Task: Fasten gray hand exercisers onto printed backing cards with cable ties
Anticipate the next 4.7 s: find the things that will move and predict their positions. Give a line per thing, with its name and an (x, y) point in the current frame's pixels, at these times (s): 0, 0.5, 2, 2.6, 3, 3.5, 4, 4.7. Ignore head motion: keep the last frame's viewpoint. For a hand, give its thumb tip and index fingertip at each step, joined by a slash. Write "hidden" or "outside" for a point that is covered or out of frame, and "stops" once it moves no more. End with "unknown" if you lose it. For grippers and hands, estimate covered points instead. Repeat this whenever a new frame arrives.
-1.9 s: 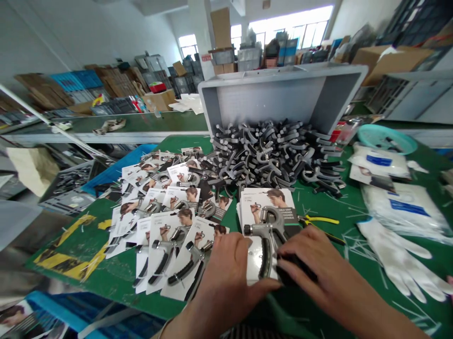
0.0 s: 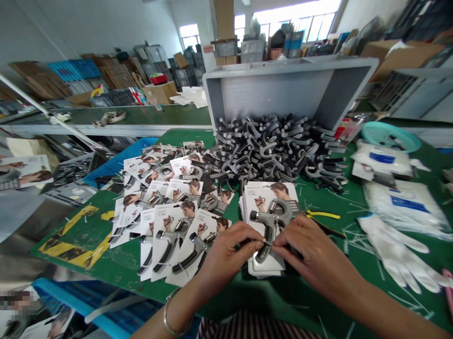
gray hand exerciser: (273, 222) (272, 219) (264, 225) (256, 218) (250, 215) (246, 212) (249, 214) (251, 224)
printed backing card: (270, 220) (270, 218) (263, 228) (253, 222) (246, 221) stops
yellow-handled cutters: (319, 219) (319, 219) (321, 222) (337, 250) (286, 214) (270, 216) (279, 218) (261, 216)
left hand: (261, 244)/(265, 246) (264, 245)/(265, 253) (245, 225)/(240, 206) (239, 218)/(234, 220) (232, 214)/(217, 211) (235, 215)/(221, 206) (232, 208)/(227, 204) (241, 204)/(237, 200)
right hand: (275, 247)/(280, 254) (268, 246)/(270, 248) (325, 220)/(324, 226) (341, 258)/(316, 257) (310, 215)/(277, 195) (282, 216)/(267, 201) (291, 219)/(272, 204) (277, 209)/(253, 196)

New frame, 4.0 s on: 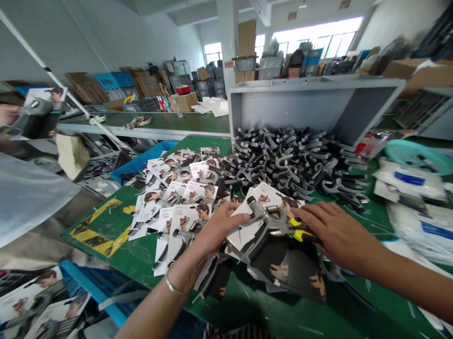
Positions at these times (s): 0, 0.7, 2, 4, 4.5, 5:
gray hand exerciser: (268, 222) (269, 233) hidden hidden hidden hidden
bunch of carded hand exercisers: (205, 264) (205, 264) (217, 266) (204, 249) (174, 246) outside
yellow-handled cutters: (296, 231) (279, 226) (335, 240) stops
left hand: (252, 215)/(245, 211) (260, 212)/(255, 208) (211, 265)/(202, 256) (198, 283)/(171, 250) (151, 262)/(153, 249) outside
right hand: (309, 233)/(290, 215) (295, 220)/(272, 205) (250, 305)/(246, 278) (223, 255)/(234, 233) (181, 249)/(188, 234) outside

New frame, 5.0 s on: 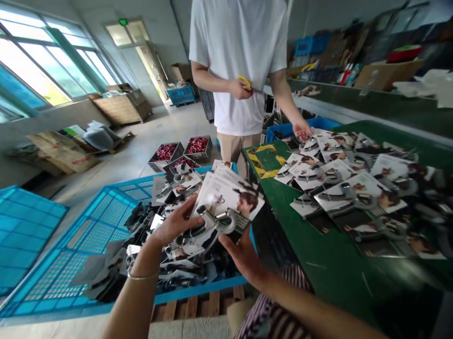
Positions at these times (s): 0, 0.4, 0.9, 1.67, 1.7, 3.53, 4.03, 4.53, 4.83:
bunch of carded hand exercisers: (224, 209) (213, 234) hidden hidden hidden hidden hidden hidden hidden
left hand: (203, 216)/(204, 195) (210, 262)/(205, 229) (343, 232)/(340, 213) outside outside unknown
right hand: (223, 235)/(235, 214) (228, 275)/(230, 281) outside unknown

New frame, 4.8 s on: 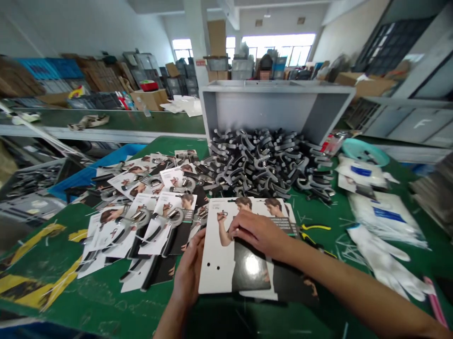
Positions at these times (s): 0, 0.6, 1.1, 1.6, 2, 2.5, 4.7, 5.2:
printed backing card: (236, 247) (253, 237) (259, 232) (262, 232) (261, 233) (262, 230) hidden hidden
gray hand exerciser: (322, 252) (322, 252) (322, 252) (330, 238) hidden hidden hidden hidden
white work glove: (384, 262) (384, 262) (384, 262) (384, 262) (385, 265) outside outside outside
white cable ties: hidden hidden hidden hidden hidden hidden (342, 210) (361, 262)
left hand: (205, 241)/(211, 229) (244, 236)/(234, 223) (252, 236)/(239, 221) (254, 236)/(242, 223) stops
right hand: (232, 233)/(231, 235) (344, 231)/(345, 235) (327, 227)/(327, 229) (322, 246)/(321, 223) (351, 224)/(353, 220) outside (333, 210)/(332, 206) (343, 249)/(331, 250)

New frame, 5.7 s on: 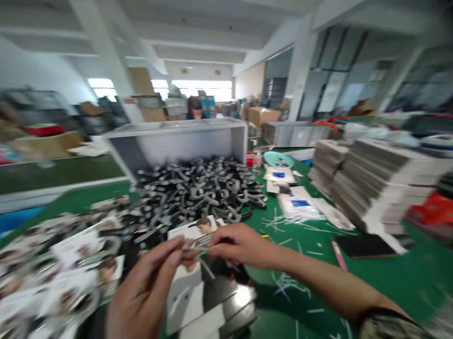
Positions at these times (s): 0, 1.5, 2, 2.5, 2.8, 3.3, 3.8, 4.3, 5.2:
printed backing card: (198, 273) (171, 312) (179, 304) (173, 308) (181, 304) (177, 308) (173, 311) (198, 288) (195, 291)
white cable ties: (201, 245) (151, 249) (158, 267) (150, 279) (150, 284) (153, 292) (145, 282) (205, 309) (211, 312)
gray hand exerciser: hidden hidden hidden hidden hidden hidden hidden (240, 219) (200, 277)
left hand: (165, 262)/(158, 240) (145, 266)/(155, 279) (150, 295)/(156, 288) outside/(162, 333) (163, 302)/(165, 288) (160, 305)/(148, 289) (150, 287)/(157, 271) (182, 337)/(181, 316) (178, 295)/(183, 275)
right hand: (209, 255)/(212, 260) (151, 252)/(156, 252) (157, 272)/(157, 273) (155, 278)/(157, 280) (154, 281)/(156, 282) (161, 290)/(155, 297) (162, 272)/(157, 274) (239, 221)/(238, 218) (215, 261)/(218, 262)

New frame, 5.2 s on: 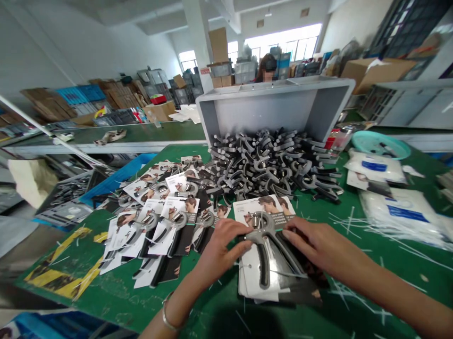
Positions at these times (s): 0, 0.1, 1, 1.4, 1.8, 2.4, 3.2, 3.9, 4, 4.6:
printed backing card: (265, 249) (265, 249) (265, 249) (265, 249) (265, 249) (265, 249) (266, 238) (263, 246) (263, 246) (262, 242)
white cable ties: (280, 273) (280, 273) (280, 273) (280, 273) (280, 273) (280, 273) (265, 269) (255, 266) (257, 266) (257, 272)
left hand: (248, 243)/(252, 230) (245, 234)/(252, 224) (260, 232)/(266, 227) (261, 230)/(266, 229) (264, 230)/(268, 228) (264, 231)/(270, 231) (284, 279)/(281, 266) (238, 268)/(245, 263) (244, 266)/(252, 262) (253, 263)/(256, 263)
right hand: (285, 233)/(285, 234) (285, 238)/(282, 234) (270, 244)/(269, 248) (272, 230)/(271, 235) (269, 240)/(272, 248) (269, 236)/(270, 245) (278, 230)/(272, 228) (274, 267)/(277, 272) (273, 265)/(277, 274) (270, 293)/(256, 282)

